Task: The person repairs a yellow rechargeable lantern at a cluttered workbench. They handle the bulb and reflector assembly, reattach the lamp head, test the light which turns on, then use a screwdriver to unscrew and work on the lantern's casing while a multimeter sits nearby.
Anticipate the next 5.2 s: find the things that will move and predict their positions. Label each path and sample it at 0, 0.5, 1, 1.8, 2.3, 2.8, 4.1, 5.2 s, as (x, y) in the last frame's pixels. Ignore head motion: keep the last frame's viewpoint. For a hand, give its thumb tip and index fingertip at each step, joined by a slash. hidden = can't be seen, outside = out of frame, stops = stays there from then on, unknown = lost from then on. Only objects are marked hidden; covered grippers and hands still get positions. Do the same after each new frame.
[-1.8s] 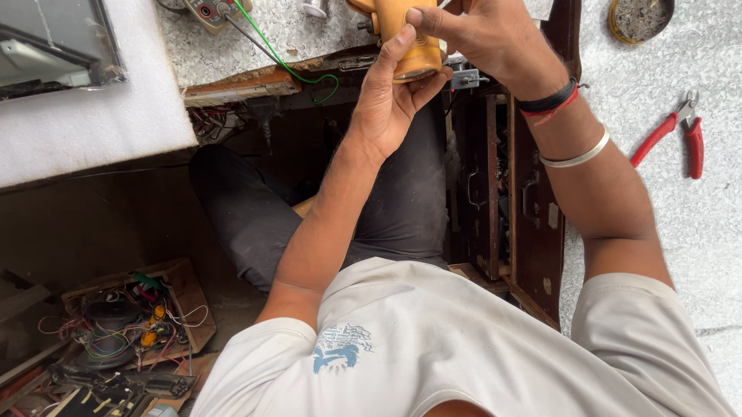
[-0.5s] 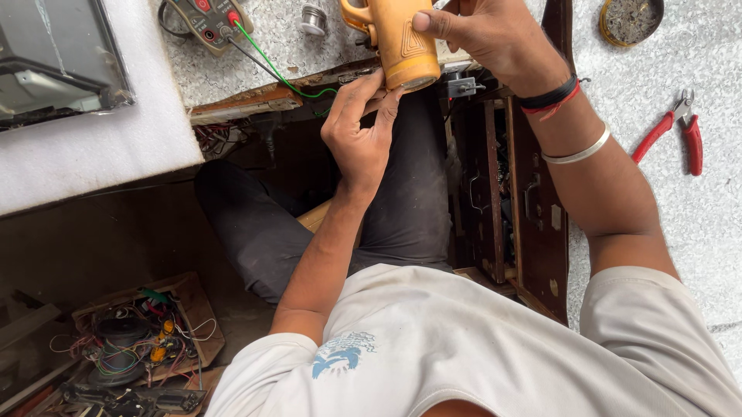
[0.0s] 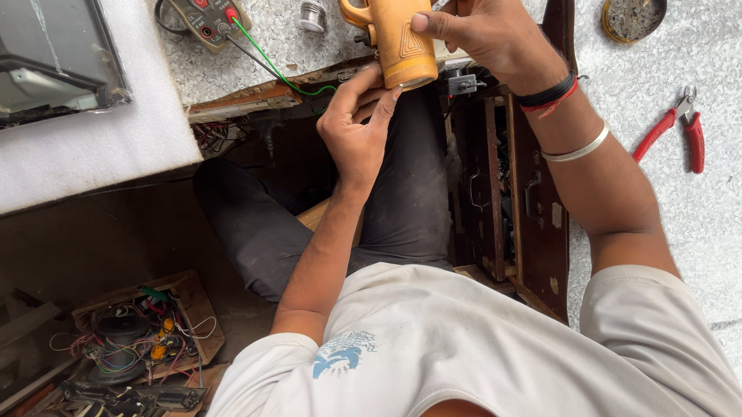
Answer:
yellow rechargeable lantern: (401, 32) (405, 31) (410, 28) (412, 26) (412, 30) (409, 20) outside outside
left hand: (396, 90)/(378, 64) (403, 89)/(383, 55) (362, 27)/(368, 35) (365, 32)/(373, 40) (364, 34)/(373, 42) (365, 28)/(370, 32) outside outside
right hand: (414, 23)/(420, 15) (416, 24)/outside (410, 32)/outside (397, 44)/outside (392, 42)/(397, 2) (406, 18)/outside (422, 14)/(406, 5) (414, 5)/(396, 3)

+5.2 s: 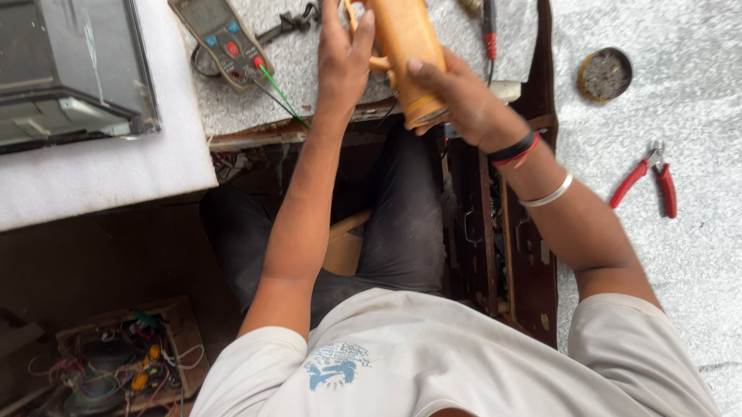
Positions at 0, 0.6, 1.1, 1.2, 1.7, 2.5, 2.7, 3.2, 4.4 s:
yellow rechargeable lantern: (406, 49) (405, 41) (391, 95) (390, 98) (387, 122) (391, 149) (388, 152) (379, 158) (392, 163)
left hand: (369, 12)/outside (328, 6)/outside (352, 101)/(356, 84) (355, 118)/(355, 96) (401, 146)/(394, 110) (424, 173)/(394, 121) (416, 170)/(391, 126) (406, 181)/(372, 128) (362, 120)/(425, 140)
right hand: (415, 60)/(399, 57) (439, 71)/(426, 34) (429, 64)/(430, 30) (425, 49)/(419, 33) (431, 54)/(403, 89) (446, 130)/(451, 153) (423, 155)/(451, 157) (407, 185)/(426, 164) (430, 134)/(398, 92)

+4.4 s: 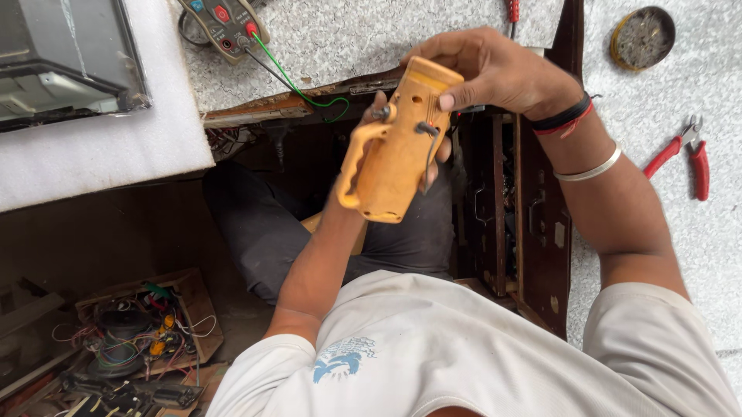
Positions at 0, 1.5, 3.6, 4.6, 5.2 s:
yellow rechargeable lantern: (400, 141) (363, 11) (358, 5) (358, 5) (366, 9)
left hand: (368, 92)/(436, 114) (296, 9)/outside (293, 301)/(287, 297) (340, 176)/(329, 149) (381, 61)/(337, 7)

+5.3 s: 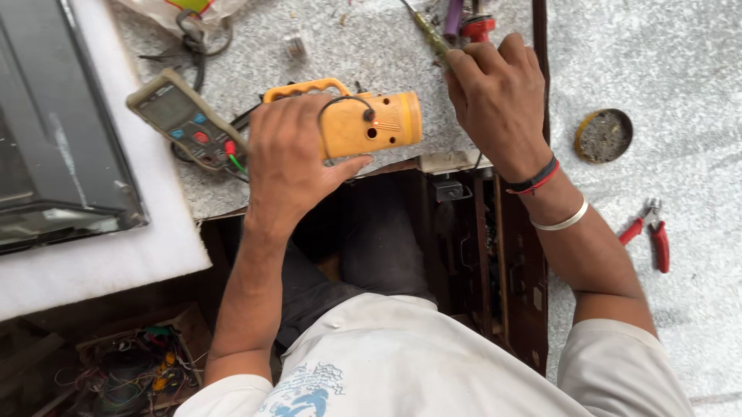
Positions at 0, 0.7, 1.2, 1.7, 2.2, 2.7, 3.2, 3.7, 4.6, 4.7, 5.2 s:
yellow rechargeable lantern: (345, 123) (353, 138) (348, 128) (350, 124) (349, 117) (348, 113) stops
yellow-green screwdriver: (431, 37) (428, 47) (451, 138) (434, 124) (394, 99) (404, 87) (395, 109) (407, 81) (395, 88) (395, 89) (402, 85)
left hand: (367, 158)/(325, 99) (367, 153)/(343, 110) (370, 144)/(341, 101) (372, 144)/(340, 93) (372, 143)/(339, 86) (370, 142)/(338, 82) stops
right hand: (454, 66)/(457, 55) (461, 62)/(453, 38) (432, 130)/(438, 111) (417, 118)/(422, 99) (400, 105)/(382, 71) (390, 88)/(378, 51) (384, 107)/(349, 58) (385, 87)/(364, 16) (380, 91)/(357, 22) (379, 96)/(357, 28) (387, 85)/(364, 23)

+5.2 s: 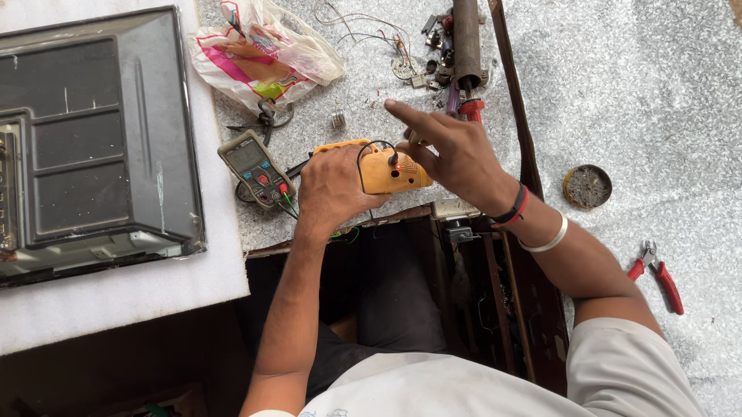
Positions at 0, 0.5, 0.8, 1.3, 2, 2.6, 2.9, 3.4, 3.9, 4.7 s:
yellow rechargeable lantern: (373, 169) (374, 169) (373, 169) (372, 168) (375, 166) (371, 177) (370, 178) (375, 183) (379, 182) (385, 180)
yellow-green screwdriver: (415, 138) (414, 141) (411, 150) (407, 136) (409, 143) (434, 139) (443, 137) (443, 131) (452, 123) (412, 152)
right hand: (404, 148)/(387, 101) (402, 151)/(386, 108) (404, 163)/(378, 118) (399, 148)/(384, 102) (403, 156)/(387, 120) (492, 92)/(503, 102) (444, 132)/(449, 133) (446, 133)/(452, 128) (434, 126)/(437, 128) (392, 158)/(394, 154)

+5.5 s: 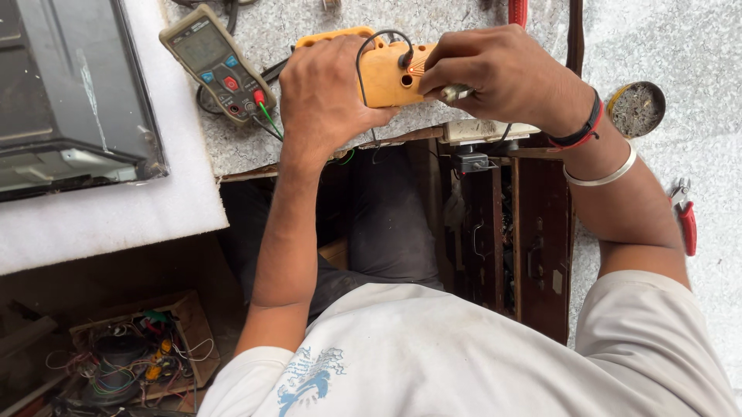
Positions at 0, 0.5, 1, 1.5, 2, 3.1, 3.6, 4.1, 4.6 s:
yellow rechargeable lantern: (378, 72) (377, 73) (374, 77) (372, 71) (357, 75) (315, 71) (313, 69) (308, 72) (351, 77)
yellow-green screwdriver: (452, 91) (453, 91) (478, 55) (489, 60) (459, 69) (389, 76) (381, 80) (385, 78) (426, 67)
left hand: (397, 104)/(365, 40) (395, 107)/(363, 44) (388, 109)/(364, 47) (385, 109)/(362, 46) (375, 113)/(356, 51) (343, 104)/(318, 45) (338, 102)/(313, 46) (338, 102)/(312, 50) (371, 111)/(353, 50)
right hand: (444, 96)/(427, 83) (442, 93)/(429, 77) (439, 80)/(441, 53) (450, 89)/(450, 61) (424, 99)/(426, 62) (378, 73)/outside (367, 67)/outside (385, 73)/outside (420, 89)/(402, 12)

